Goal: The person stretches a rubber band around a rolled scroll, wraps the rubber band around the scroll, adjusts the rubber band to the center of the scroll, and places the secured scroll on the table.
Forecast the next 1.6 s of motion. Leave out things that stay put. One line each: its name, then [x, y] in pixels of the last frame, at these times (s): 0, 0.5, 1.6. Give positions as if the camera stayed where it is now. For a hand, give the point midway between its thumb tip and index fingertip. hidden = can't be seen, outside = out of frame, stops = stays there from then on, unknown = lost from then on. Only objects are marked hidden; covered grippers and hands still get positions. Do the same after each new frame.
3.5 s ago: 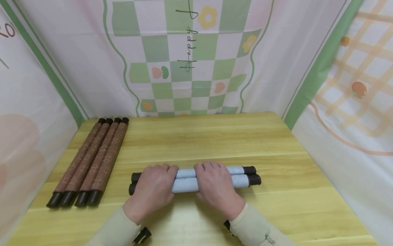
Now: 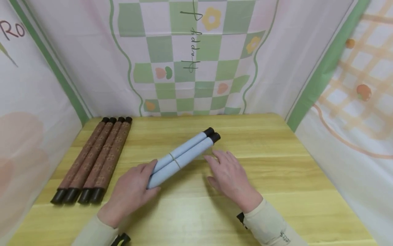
light blue rolled scroll with rubber band: [174, 161] [161, 154] [136, 150]
left hand: [166, 174] [158, 168] [138, 163]

